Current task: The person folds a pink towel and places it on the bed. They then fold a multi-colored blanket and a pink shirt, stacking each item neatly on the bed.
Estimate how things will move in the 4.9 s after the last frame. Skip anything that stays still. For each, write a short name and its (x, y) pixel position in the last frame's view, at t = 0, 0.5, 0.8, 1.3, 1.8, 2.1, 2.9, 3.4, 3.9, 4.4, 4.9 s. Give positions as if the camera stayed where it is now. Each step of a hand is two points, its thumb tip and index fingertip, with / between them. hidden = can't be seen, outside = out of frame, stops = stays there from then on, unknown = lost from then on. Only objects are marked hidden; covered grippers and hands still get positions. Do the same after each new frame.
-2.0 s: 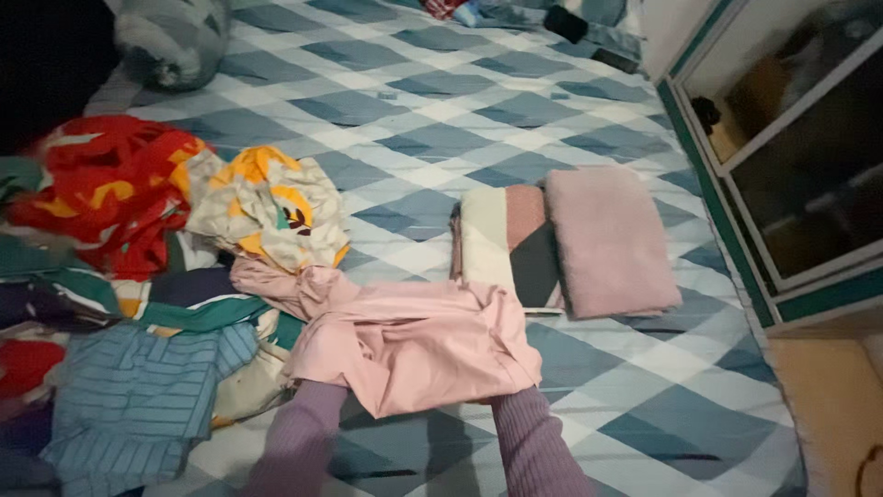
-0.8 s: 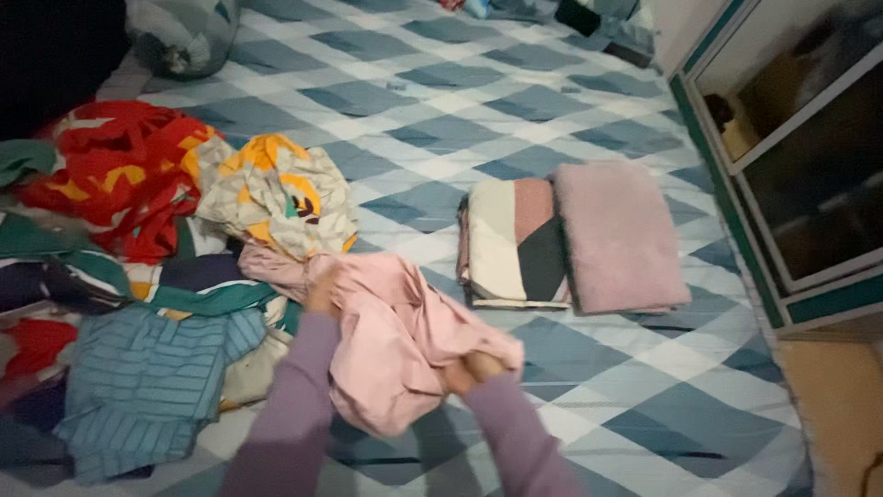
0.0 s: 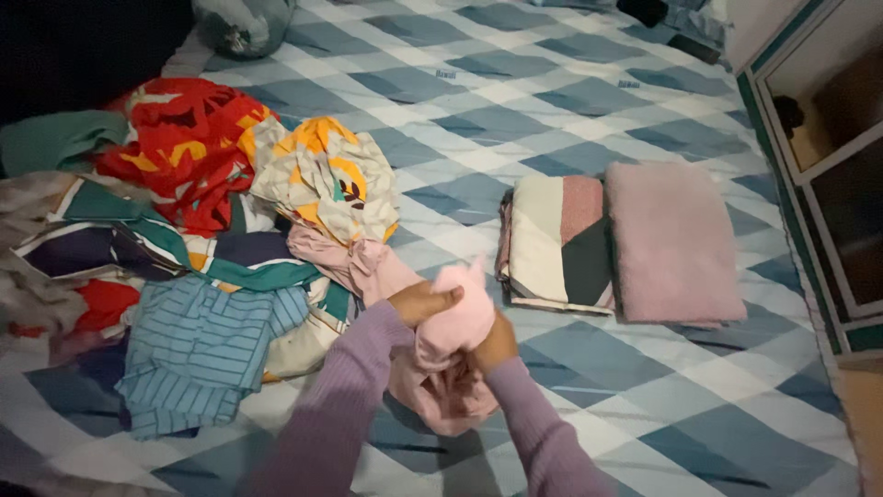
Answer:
light pink cloth: (448, 342) (478, 295) (479, 278) (434, 321) (454, 304) (451, 301) (453, 308) (458, 319) (448, 334) (431, 340) (450, 339)
left hand: (451, 315)/(458, 277) (439, 339)/(413, 310) (423, 311)/(416, 299) (412, 242)/(433, 250) (426, 303)/(428, 280) (416, 288)/(423, 277) (414, 259)/(435, 272) (458, 334)/(454, 309) (461, 324)/(456, 301) (417, 390)/(404, 360) (404, 252)/(420, 254)
right hand: (475, 316)/(487, 302) (504, 287)/(510, 270) (534, 261)/(524, 259) (480, 290)/(474, 276) (496, 258)/(493, 251) (511, 247)/(519, 251) (481, 283)/(484, 285) (483, 277)/(474, 287) (440, 302)/(455, 286) (470, 284)/(487, 276) (455, 312)/(467, 292)

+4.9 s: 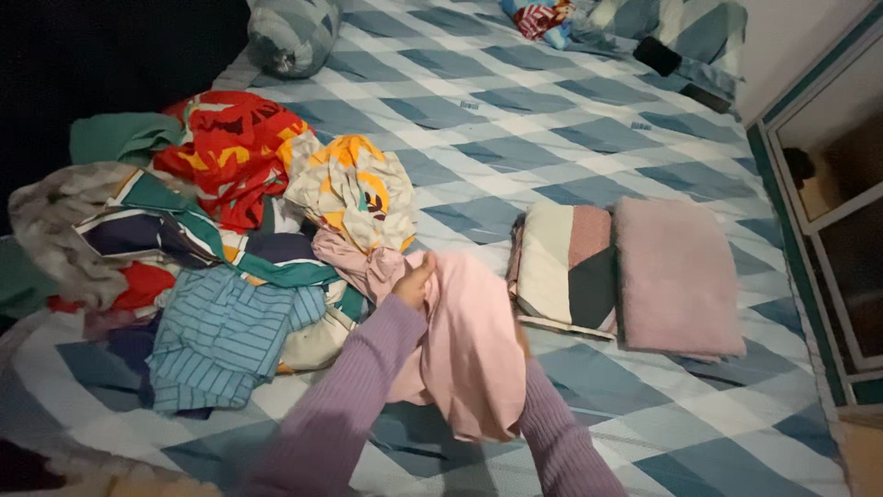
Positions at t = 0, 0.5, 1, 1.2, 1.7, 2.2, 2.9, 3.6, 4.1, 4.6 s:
light pink cloth: (466, 345) (465, 337) (463, 326) (464, 319) (460, 319) (454, 327) (458, 324) (463, 324) (462, 336) (453, 325)
left hand: (430, 257)/(445, 261) (446, 272)/(463, 279) (367, 278)/(377, 274) (338, 286)/(342, 278) (465, 295)/(459, 286) (433, 281)/(434, 274) (455, 295)/(473, 293) (398, 296)/(396, 283) (463, 322)/(465, 314) (442, 286)/(436, 314)
right hand: (474, 318)/(487, 301) (486, 309)/(486, 299) (548, 288)/(565, 274) (583, 281)/(604, 253) (507, 275)/(508, 264) (472, 333)/(476, 326) (472, 324)/(470, 309) (557, 291)/(540, 285) (532, 270)/(546, 275) (462, 330)/(481, 327)

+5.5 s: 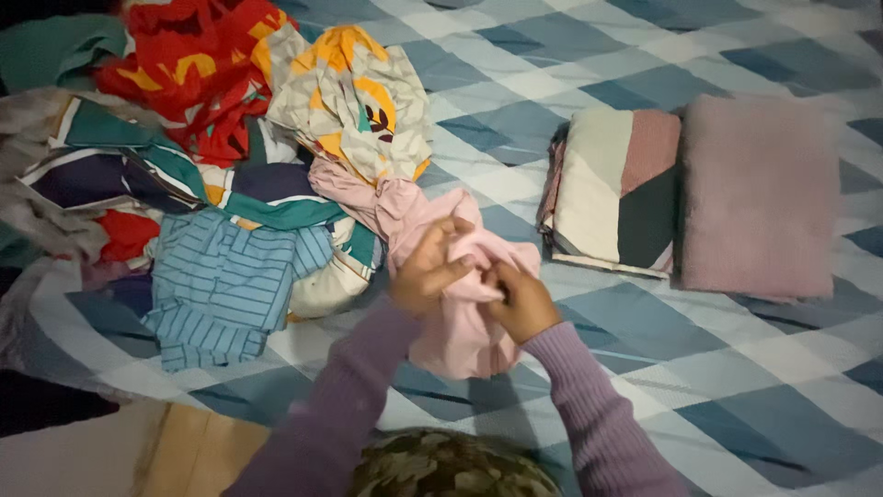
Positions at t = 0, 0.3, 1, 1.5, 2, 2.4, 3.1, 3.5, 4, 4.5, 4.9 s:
light pink cloth: (466, 293) (479, 281) (483, 285) (463, 271) (441, 282) (433, 295) (490, 169) (494, 126) (473, 225) (464, 226) (461, 207)
left hand: (470, 257)/(470, 226) (476, 299)/(483, 247) (465, 296)/(474, 250) (379, 225)/(367, 195) (271, 194)/(323, 169) (256, 147)/(282, 130) (356, 135)/(351, 129) (375, 199)/(384, 187) (385, 345)/(382, 336) (398, 261)/(387, 249) (391, 173)/(378, 169)
right hand: (485, 299)/(494, 282) (511, 292)/(510, 279) (519, 307)/(525, 284) (549, 299)/(562, 281) (482, 339)/(479, 321) (477, 395)/(461, 380) (620, 119)/(617, 104) (619, 212)/(615, 196) (593, 328)/(596, 311) (545, 261)/(545, 261) (525, 199)/(540, 203)

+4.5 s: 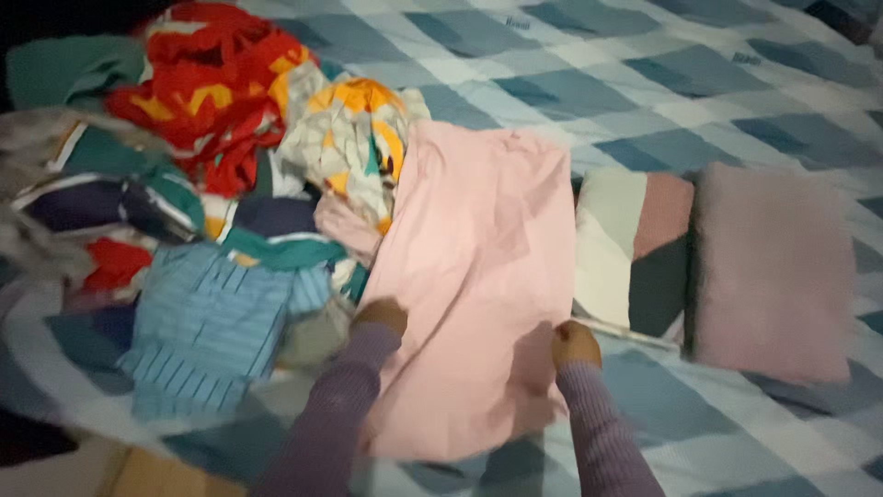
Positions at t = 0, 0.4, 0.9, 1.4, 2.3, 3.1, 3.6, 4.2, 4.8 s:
light pink cloth: (476, 290) (474, 268) (469, 270) (460, 271) (514, 215) (488, 320) (485, 276) (484, 388) (474, 418)
left hand: (401, 321)/(390, 306) (404, 226)/(389, 220) (388, 219)/(379, 221) (366, 220)/(364, 226) (281, 124)/(280, 103) (372, 273)/(353, 205) (335, 282)/(335, 218) (323, 419)/(346, 391) (386, 348)/(381, 338)
right hand: (561, 337)/(561, 336) (542, 266)/(557, 271) (547, 243)/(533, 237) (563, 252)/(561, 264) (803, 246)/(797, 240) (607, 308)/(667, 265) (653, 339)/(689, 312) (614, 450)/(616, 425) (565, 394)/(576, 372)

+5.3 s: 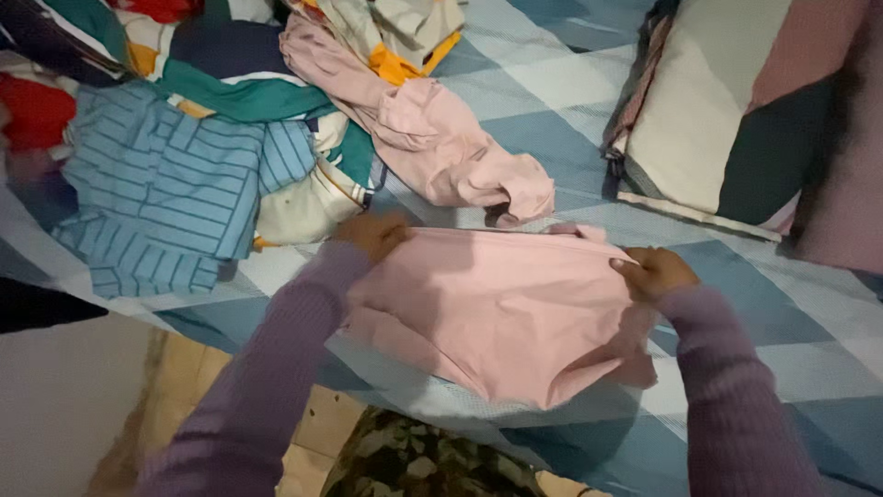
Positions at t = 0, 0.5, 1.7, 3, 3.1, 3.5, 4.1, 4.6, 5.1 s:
light pink cloth: (504, 311) (494, 316) (532, 331) (581, 327) (583, 330) (590, 333) (591, 345) (569, 341) (524, 342)
left hand: (407, 234)/(401, 232) (453, 326)/(442, 278) (411, 367)/(403, 309) (490, 271)/(493, 256) (505, 269)/(497, 262) (529, 298)/(529, 263) (552, 286)/(553, 265) (488, 332)/(485, 315) (405, 308)/(390, 270)
right hand: (616, 263)/(621, 267) (504, 317)/(525, 270) (465, 321)/(480, 283) (551, 284)/(565, 287) (559, 287)/(575, 290) (578, 289)/(589, 290) (647, 405)/(693, 417) (664, 305)/(681, 316) (594, 393)/(589, 347)

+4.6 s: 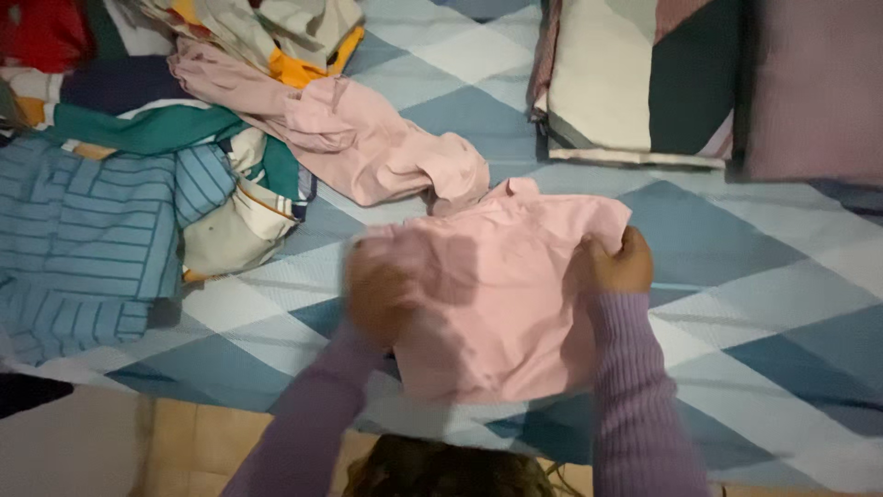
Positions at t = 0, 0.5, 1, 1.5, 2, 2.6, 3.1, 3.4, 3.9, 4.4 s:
light pink cloth: (499, 297) (461, 308) (461, 316) (442, 298) (432, 270) (432, 275) (441, 282) (443, 285) (441, 288) (426, 298)
left hand: (418, 304)/(412, 289) (335, 299)/(313, 264) (335, 390)/(331, 371) (333, 270)/(321, 252) (345, 340)/(336, 318) (340, 342)/(337, 328) (366, 375)/(367, 362) (382, 384)/(380, 382) (379, 361)/(379, 355) (226, 320)/(241, 311)
right hand: (586, 241)/(608, 248) (540, 343)/(531, 300) (617, 327)/(608, 321) (536, 222)/(535, 206) (540, 312)/(542, 293) (532, 308)/(532, 294) (547, 343)/(542, 317) (517, 352)/(530, 354) (509, 341)/(523, 321) (626, 273)/(631, 274)

